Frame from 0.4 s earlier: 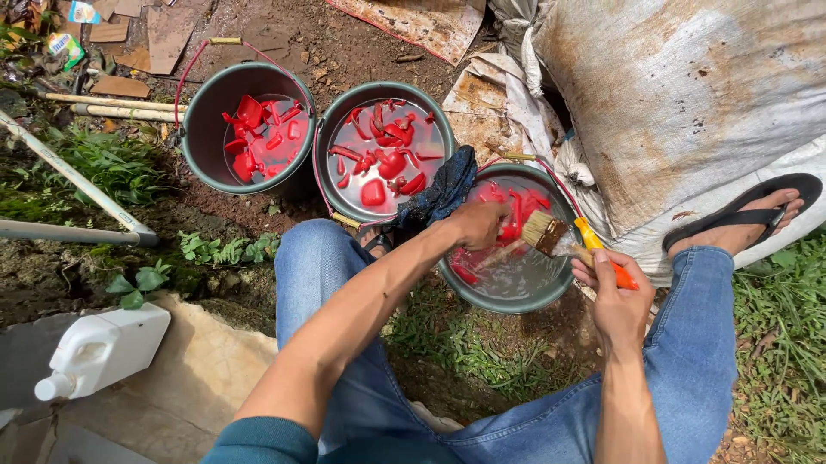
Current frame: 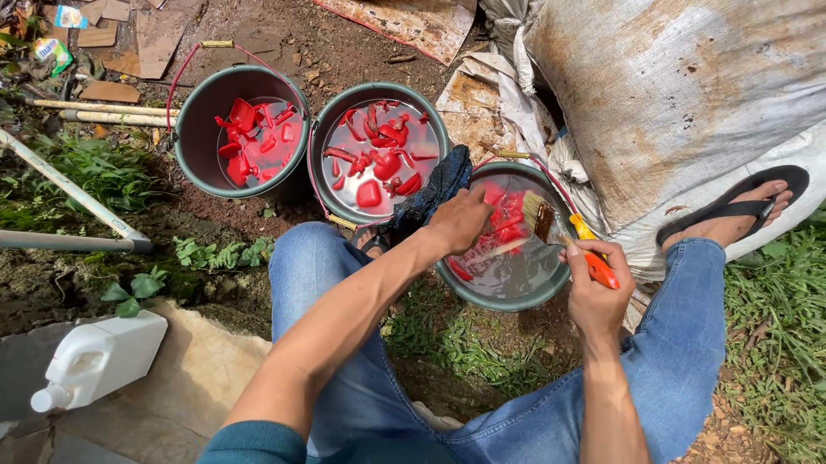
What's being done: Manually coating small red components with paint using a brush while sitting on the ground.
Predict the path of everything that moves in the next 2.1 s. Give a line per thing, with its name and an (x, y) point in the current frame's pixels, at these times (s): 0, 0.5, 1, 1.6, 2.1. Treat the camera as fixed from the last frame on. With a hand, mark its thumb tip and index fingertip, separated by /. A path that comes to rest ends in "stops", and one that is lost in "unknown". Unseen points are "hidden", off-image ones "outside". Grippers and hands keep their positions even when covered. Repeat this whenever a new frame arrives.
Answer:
paintbrush with orange-tipped handle: (568, 240) (564, 238) (518, 247) (539, 238) (554, 247)
left hand: (483, 227)/(483, 223) (482, 237)/(483, 212) (471, 241)/(502, 188) (467, 240)/(496, 194) (459, 233)/(472, 194)
right hand: (573, 247)/(578, 244) (575, 242)/(569, 234) (520, 252)/(515, 244) (543, 238)/(539, 233) (564, 244)/(560, 243)

